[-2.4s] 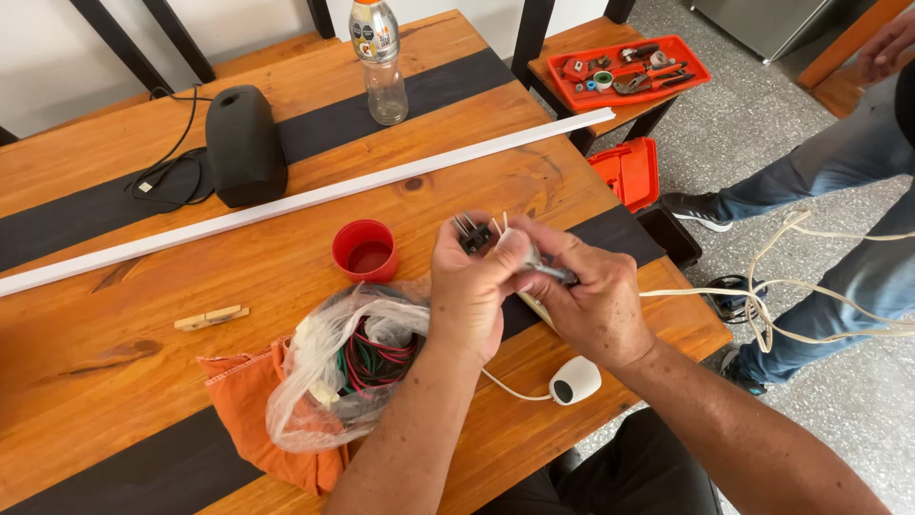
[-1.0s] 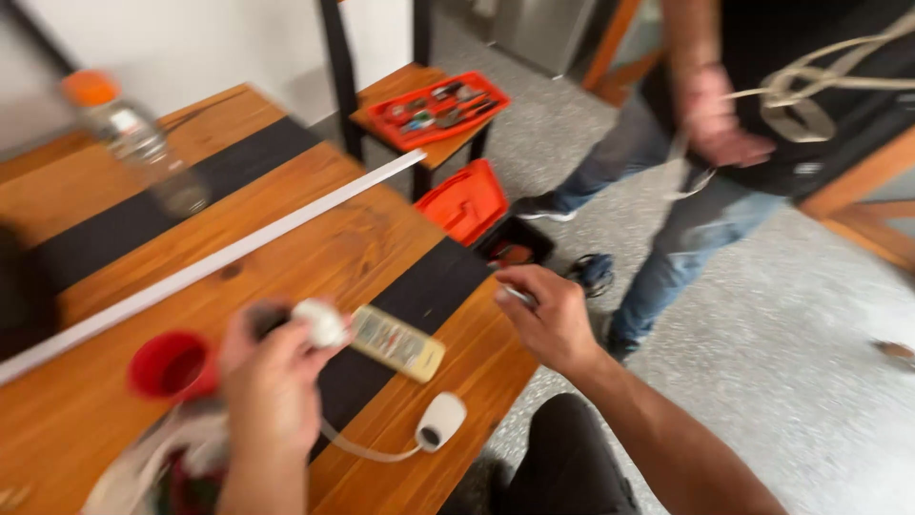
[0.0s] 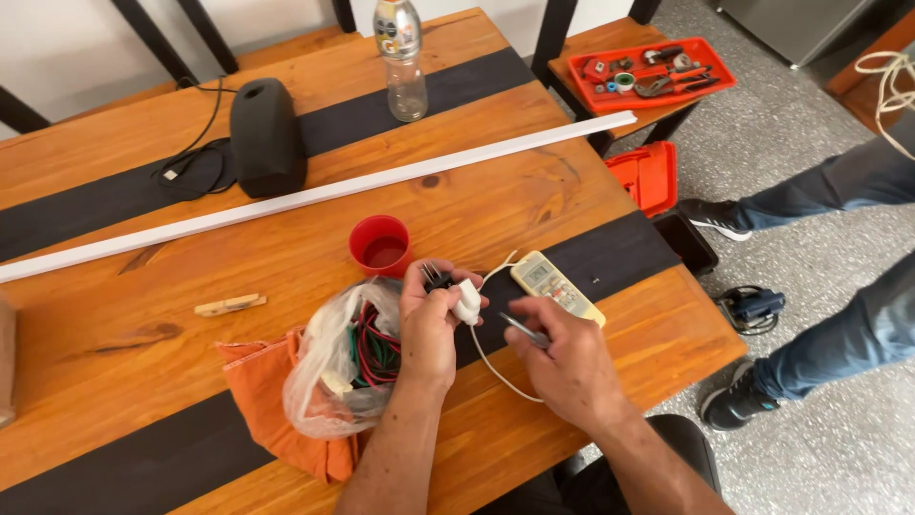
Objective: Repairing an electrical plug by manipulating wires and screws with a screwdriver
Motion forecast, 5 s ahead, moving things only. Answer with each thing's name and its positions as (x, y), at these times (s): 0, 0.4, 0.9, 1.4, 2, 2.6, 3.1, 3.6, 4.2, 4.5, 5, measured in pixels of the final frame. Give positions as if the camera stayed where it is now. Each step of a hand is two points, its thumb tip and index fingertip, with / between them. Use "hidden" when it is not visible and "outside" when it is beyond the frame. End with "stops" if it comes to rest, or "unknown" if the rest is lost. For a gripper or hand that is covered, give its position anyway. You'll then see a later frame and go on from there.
black plug insert with metal prongs: (436, 280) (350, 272) (391, 280) (434, 299) (451, 312) (437, 283) (443, 288) (445, 288) (440, 289) stops
white plug cover: (466, 300) (392, 270) (427, 295) (455, 340) (461, 321) (467, 304) (479, 299) (482, 301) stops
small gray screwdriver: (526, 330) (460, 316) (510, 283) (527, 341) (536, 324) (562, 342) (556, 340) (556, 336) (551, 343) (544, 351) (544, 352)
short white cable with socket: (496, 372) (507, 389) (497, 287) (497, 334) (524, 378) (522, 342) (513, 340) (511, 337) (513, 338) (511, 338) (515, 350)
left hand: (457, 294)/(448, 272) (372, 263)/(365, 255) (421, 274)/(408, 269) (480, 309)/(453, 304) (508, 330)/(473, 322) (460, 304)/(454, 282) (468, 288)/(461, 283) (475, 290)/(466, 279) (494, 305)/(461, 278) (503, 310)/(468, 280) (503, 312)/(465, 283)
right hand: (512, 334)/(512, 308) (460, 329)/(472, 311) (499, 315)/(493, 276) (507, 352)/(496, 349) (511, 338)/(498, 340) (526, 344)/(517, 356) (517, 343)/(513, 348) (516, 343)/(513, 343) (517, 342)/(514, 340) (514, 340)/(511, 341) (517, 365)/(521, 366)

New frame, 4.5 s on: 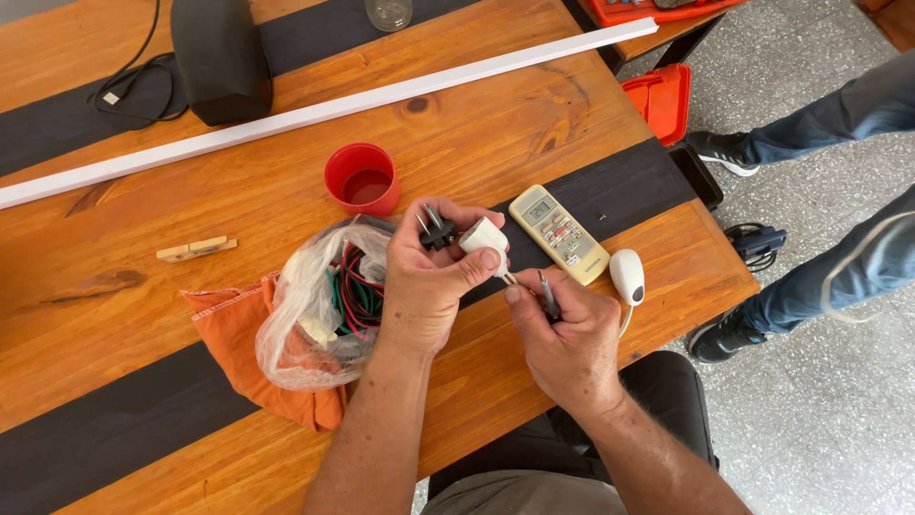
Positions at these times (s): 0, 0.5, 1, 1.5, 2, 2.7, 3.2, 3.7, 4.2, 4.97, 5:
black plug insert with metal prongs: (436, 232) (431, 235) (478, 252) (488, 269) (501, 274) (478, 265) (482, 259) (500, 273) (511, 278) (497, 269) (500, 270)
white plug cover: (485, 243) (485, 246) (531, 266) (536, 304) (541, 309) (541, 344) (552, 339) (541, 343) (540, 346) (539, 351) (540, 353)
small gray screwdriver: (548, 296) (548, 297) (586, 285) (599, 246) (598, 240) (590, 245) (544, 283) (600, 242) (567, 275) (547, 294) (553, 277)
short white cable with socket: (510, 282) (515, 294) (521, 243) (550, 351) (555, 349) (513, 303) (515, 328) (588, 340) (579, 344) stops
left hand: (502, 251)/(462, 218) (503, 254)/(459, 220) (537, 277)/(503, 249) (541, 269)/(538, 259) (542, 264)/(538, 270) (523, 255)/(525, 261) (521, 250)/(520, 251) (536, 274)/(537, 273) (533, 266)/(534, 269) (524, 263)/(526, 267) (524, 262)/(525, 265)
right hand: (515, 284)/(511, 285) (517, 311)/(521, 312) (522, 297)/(552, 296) (553, 266)/(552, 247) (555, 253)/(551, 254) (546, 256)/(552, 246) (562, 246)/(542, 231) (572, 269)/(571, 277) (552, 267)/(557, 276) (554, 264)/(549, 264) (549, 261)/(550, 267)

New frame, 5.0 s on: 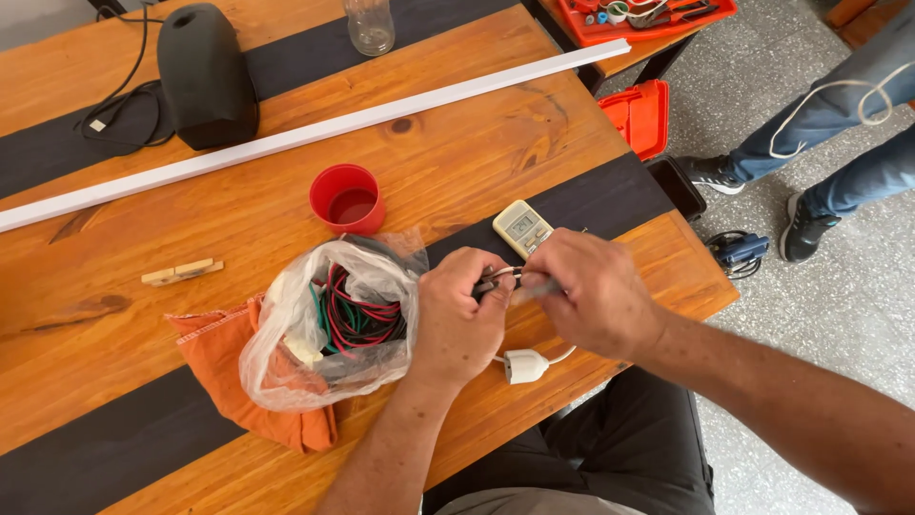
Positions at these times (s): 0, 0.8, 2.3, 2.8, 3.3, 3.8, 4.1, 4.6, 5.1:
black plug insert with metal prongs: (483, 285) hidden (455, 265) (437, 242) (420, 247) (431, 246) (427, 232) stops
small gray screwdriver: (535, 290) (549, 269) (513, 266) (546, 277) (523, 292) (533, 303) (528, 304) (521, 303) (515, 306)
short white cable with socket: (562, 358) (550, 354) (471, 324) (505, 334) (489, 341) (498, 348) (504, 361) (476, 299) (472, 298)
left hand: (506, 276)/(507, 279) (514, 279)/(517, 286) (437, 247)/(470, 239) (412, 229)/(450, 216) (384, 257)/(439, 238) (413, 257)/(437, 208) (409, 240)/(428, 201) (405, 237)/(430, 202) (411, 233)/(437, 208)
right hand: (531, 275)/(532, 280) (533, 274)/(553, 278) (476, 277)/(475, 280) (502, 284)/(489, 288) (481, 303)/(471, 304) (494, 310)/(475, 304) (488, 308)/(469, 310) (484, 299)/(466, 321) (470, 298)/(483, 334)

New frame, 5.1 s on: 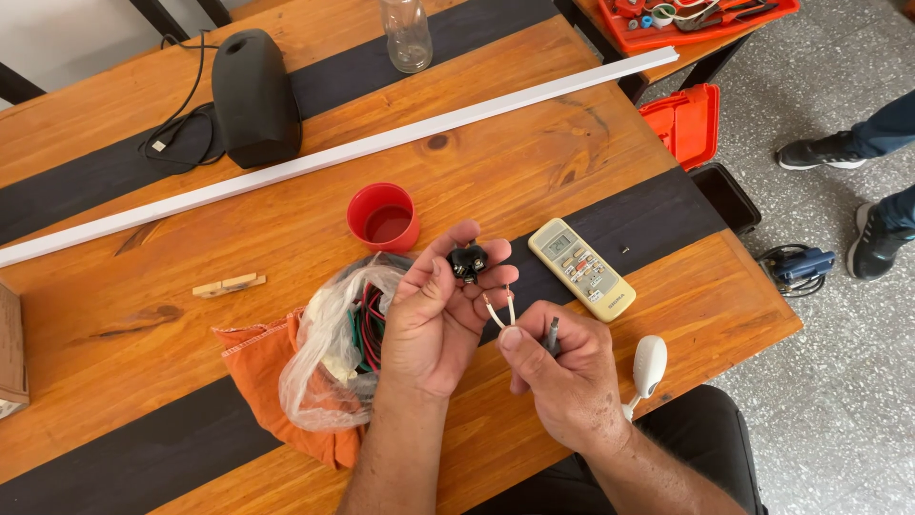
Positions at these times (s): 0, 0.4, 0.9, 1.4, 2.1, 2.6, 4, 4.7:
black plug insert with metal prongs: (466, 260) (475, 265) (483, 266) (483, 267) (484, 268) (488, 272) (498, 273) (496, 271)
small gray screwdriver: (552, 336) (551, 330) (547, 325) (547, 321) (558, 316) (555, 315) (565, 285) (564, 285)
short white cable with socket: (508, 326) (508, 323) (505, 316) (507, 314) (513, 309) (511, 311) (570, 416) (568, 415)
left hand: (446, 257)/(473, 231) (459, 269)/(475, 232) (464, 275)/(478, 235) (470, 279)/(477, 236) (476, 272)/(482, 236) (478, 268)/(487, 241) (490, 273)/(496, 245) (494, 269)/(497, 249)
right hand: (506, 327)/(518, 364) (506, 324)/(521, 362) (504, 320)/(519, 357) (506, 319)/(519, 354) (515, 314)/(523, 345) (511, 316)/(519, 346) (518, 302)/(514, 308) (519, 300)/(514, 304)

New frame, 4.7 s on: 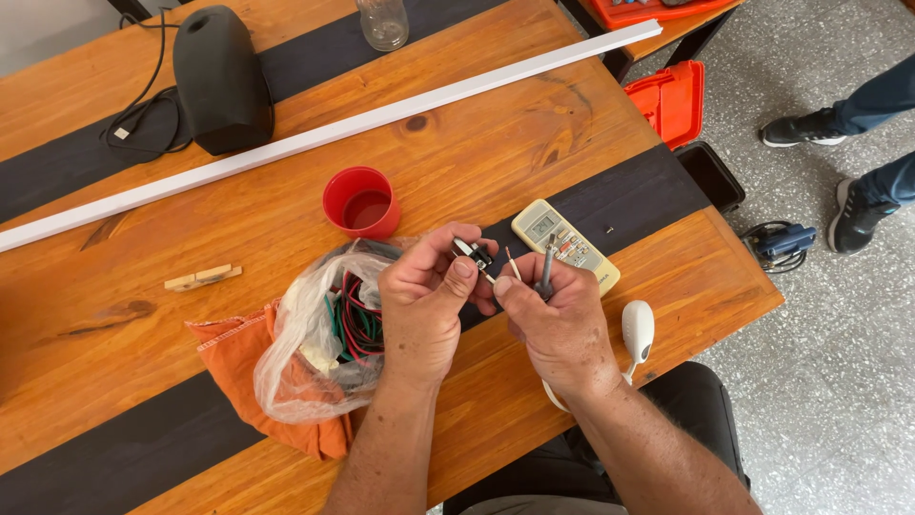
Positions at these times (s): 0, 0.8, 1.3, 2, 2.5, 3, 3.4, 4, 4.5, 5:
small gray screwdriver: (546, 267) (543, 265) (539, 269) (534, 276) (532, 272) (547, 250) (546, 247) (532, 224) (539, 193) (510, 266)
short white cable with socket: (552, 398) (536, 393) (523, 390) (512, 273) (542, 395) (544, 378) (543, 375) (517, 344) (509, 346) (508, 351)
left hand: (473, 253)/(477, 232) (477, 256)/(480, 238) (478, 257)/(470, 236) (472, 254)/(469, 230) (484, 259)/(480, 238) (494, 261)/(490, 242) (496, 259)/(490, 243) (480, 257)/(454, 202) (481, 259)/(453, 201) (467, 266)/(459, 201)
right hand: (501, 284)/(496, 288) (497, 274)/(487, 281) (490, 268)/(482, 276) (493, 275)/(486, 277) (494, 273)/(483, 280) (498, 275)/(501, 286) (496, 272)/(499, 280) (488, 243)/(492, 250) (543, 230)/(536, 164) (552, 267)/(531, 264)

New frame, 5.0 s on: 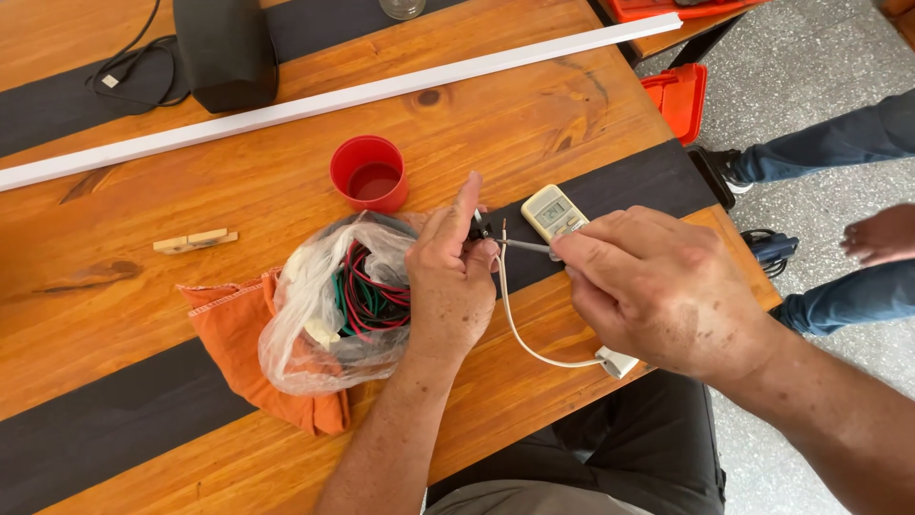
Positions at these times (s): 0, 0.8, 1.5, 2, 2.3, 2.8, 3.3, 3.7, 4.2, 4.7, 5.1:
black plug insert with metal prongs: (479, 229) (486, 235) (480, 236) (487, 238) (486, 239) (489, 244) (478, 229) (484, 243) (479, 253) (476, 249) (489, 254)
small gray screwdriver: (532, 246) (531, 247) (524, 247) (527, 247) (524, 251) (530, 252) (544, 251) (528, 259) (522, 262) (522, 263) (538, 261)
short white cable with socket: (516, 335) (515, 337) (513, 336) (515, 342) (516, 343) (518, 347) (515, 341) (515, 346) (515, 353) (513, 349) (523, 354)
left hand: (478, 246)/(477, 178) (486, 249)/(489, 187) (478, 251)/(488, 203) (492, 244)/(494, 201) (490, 244)/(491, 201) (494, 246)/(498, 206) (464, 232)/(468, 197) (463, 208)/(480, 223) (456, 205)/(474, 229) (454, 208)/(470, 233) (480, 212)/(482, 242)
right hand: (575, 250)/(555, 245) (567, 251)/(553, 245) (531, 253)/(572, 260) (559, 237)/(555, 239) (573, 272)/(558, 253) (565, 252)/(568, 274) (558, 257)/(561, 252) (556, 273)/(565, 262) (558, 278)/(560, 257) (561, 274)/(552, 299) (572, 275)/(575, 255)

